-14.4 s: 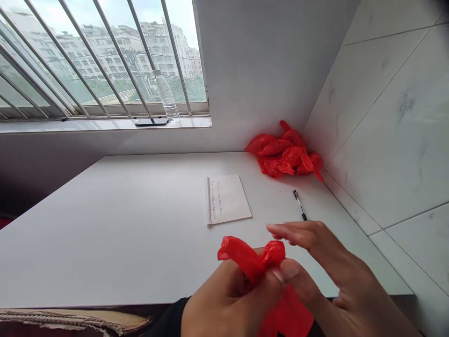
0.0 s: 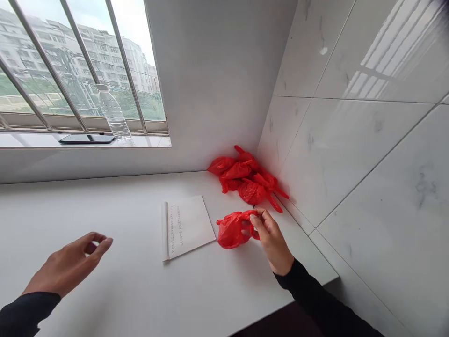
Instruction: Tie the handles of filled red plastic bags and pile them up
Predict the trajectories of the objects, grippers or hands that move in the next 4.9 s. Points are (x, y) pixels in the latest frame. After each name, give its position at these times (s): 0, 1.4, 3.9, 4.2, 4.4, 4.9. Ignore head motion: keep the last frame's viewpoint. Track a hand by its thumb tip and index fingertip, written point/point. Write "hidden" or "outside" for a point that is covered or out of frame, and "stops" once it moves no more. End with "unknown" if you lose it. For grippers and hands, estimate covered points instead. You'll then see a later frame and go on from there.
filled red plastic bag: (234, 230) (228, 274) (222, 279) (211, 308) (205, 313) (207, 322)
left hand: (116, 238)/(107, 248) (193, 278)/(192, 290) unknown
right hand: (252, 215)/(249, 219) (255, 251)/(252, 252) (286, 257)/(274, 253) (256, 283)/(262, 281) outside/(231, 310) (249, 334)/(241, 308)

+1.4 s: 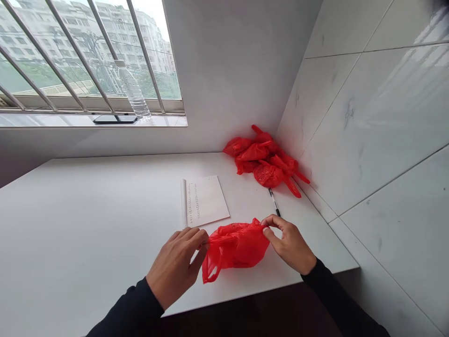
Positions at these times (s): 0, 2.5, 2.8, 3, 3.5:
filled red plastic bag: (237, 246) (231, 250) (221, 271) (214, 275) (217, 281)
right hand: (266, 229)/(262, 230) (299, 238)/(286, 233) (265, 257)/(271, 256) (258, 310)/(238, 277) (255, 297)/(249, 276)

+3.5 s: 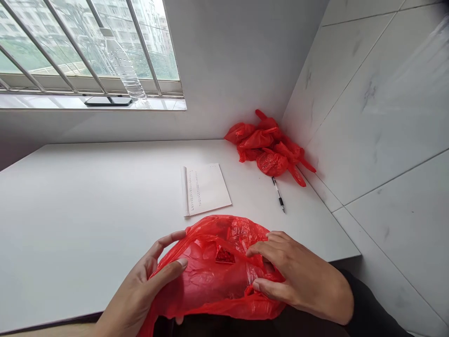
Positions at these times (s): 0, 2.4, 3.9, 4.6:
filled red plastic bag: (217, 267) (237, 253) (244, 271) (234, 273)
left hand: (192, 250)/(186, 232) (173, 236)/(188, 240) (245, 233)/(244, 217) (236, 231)/(240, 240)
right hand: (256, 282)/(250, 262) (306, 224)/(290, 229) (262, 237)/(255, 225) (247, 244)/(245, 250)

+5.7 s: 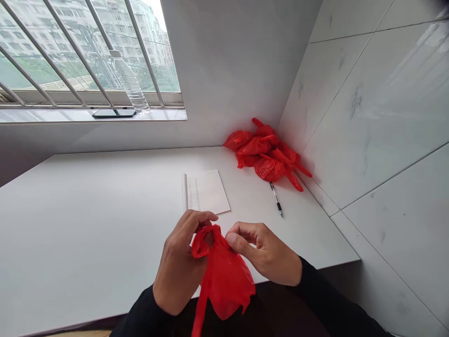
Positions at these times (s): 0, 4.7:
filled red plastic bag: (269, 169) (231, 232)
filled red plastic bag: (226, 276) (275, 159)
right hand: (229, 235)/(231, 251) (253, 209)/(251, 210)

